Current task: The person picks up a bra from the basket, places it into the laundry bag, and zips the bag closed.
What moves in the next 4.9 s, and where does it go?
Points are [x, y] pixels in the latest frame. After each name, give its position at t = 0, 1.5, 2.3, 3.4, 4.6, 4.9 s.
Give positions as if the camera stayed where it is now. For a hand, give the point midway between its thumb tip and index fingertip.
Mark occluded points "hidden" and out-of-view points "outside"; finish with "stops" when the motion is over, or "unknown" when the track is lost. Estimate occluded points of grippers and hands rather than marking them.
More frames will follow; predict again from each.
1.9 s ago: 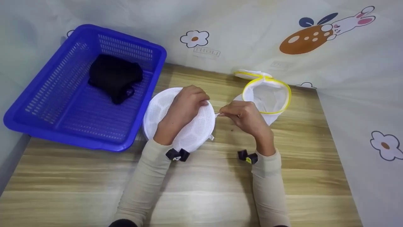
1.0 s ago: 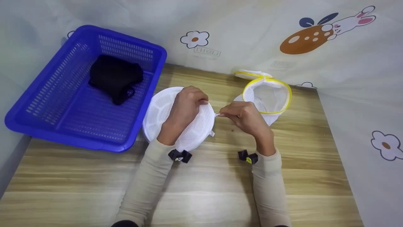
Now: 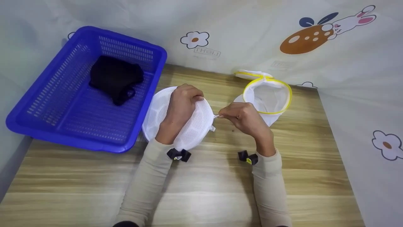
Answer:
all-white round mesh laundry bag: [178, 120] [178, 120] [178, 120] [182, 117] [196, 108] [198, 104]
left hand: [201, 99] [195, 95] [193, 94] [179, 89] [173, 87] [173, 84]
right hand: [216, 119] [215, 121] [213, 124] [215, 119] [245, 100] [265, 90]

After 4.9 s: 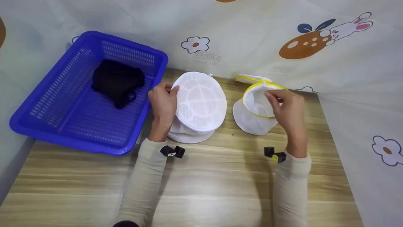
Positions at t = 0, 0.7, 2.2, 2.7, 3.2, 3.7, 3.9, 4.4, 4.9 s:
all-white round mesh laundry bag: [198, 107] [206, 99] [206, 95] [210, 96] stops
yellow-trimmed white mesh laundry bag: [258, 107] [264, 106] [244, 126] [240, 127] stops
left hand: [174, 87] [177, 80] [175, 73] [116, 65] [91, 82] [102, 80] [108, 81] [107, 77] [95, 76]
right hand: [264, 94] [281, 81] [259, 108] [255, 107] stops

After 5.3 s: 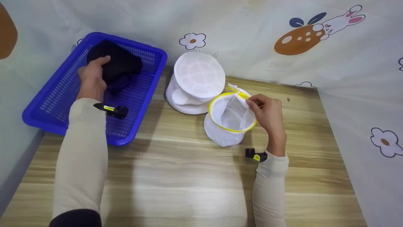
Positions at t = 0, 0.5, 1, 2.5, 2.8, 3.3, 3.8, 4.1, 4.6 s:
black bra: [115, 62] [139, 48] [195, 59] [236, 104] [234, 106] [237, 111] [236, 117] [236, 117] [231, 111]
left hand: [91, 62] [125, 45] [183, 61] [223, 110] [220, 113] [222, 118] [225, 120] [226, 119] [217, 100]
right hand: [245, 103] [246, 103] [246, 102] [257, 99] [255, 97] stops

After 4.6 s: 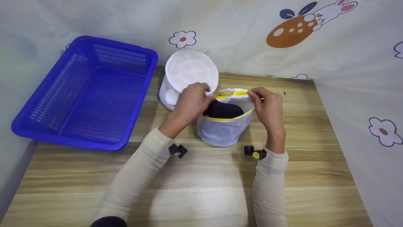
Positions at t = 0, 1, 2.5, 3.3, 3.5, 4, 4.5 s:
left hand: [211, 99] [201, 99] [206, 104] [204, 103] [203, 103] [201, 101] [199, 102]
right hand: [247, 94] [254, 95] [254, 98] [260, 94] [263, 89] [268, 85] [260, 92]

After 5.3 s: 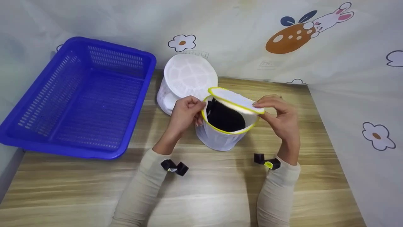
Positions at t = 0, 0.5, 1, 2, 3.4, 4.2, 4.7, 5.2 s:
left hand: [202, 107] [200, 106] [205, 107] [208, 124] [237, 100] [227, 99] [226, 98] [223, 97]
right hand: [254, 111] [250, 121] [248, 126] [236, 108] stops

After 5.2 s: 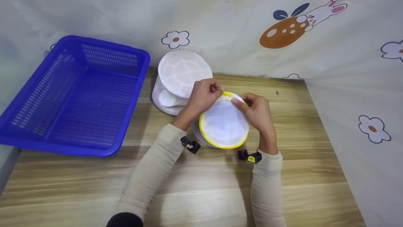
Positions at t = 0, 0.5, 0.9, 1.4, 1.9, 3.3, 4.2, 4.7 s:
left hand: [217, 93] [214, 95] [212, 97] [211, 97] [209, 98] [205, 98] stops
right hand: [232, 102] [223, 98] [221, 100] [222, 101] [222, 100] [225, 100] stops

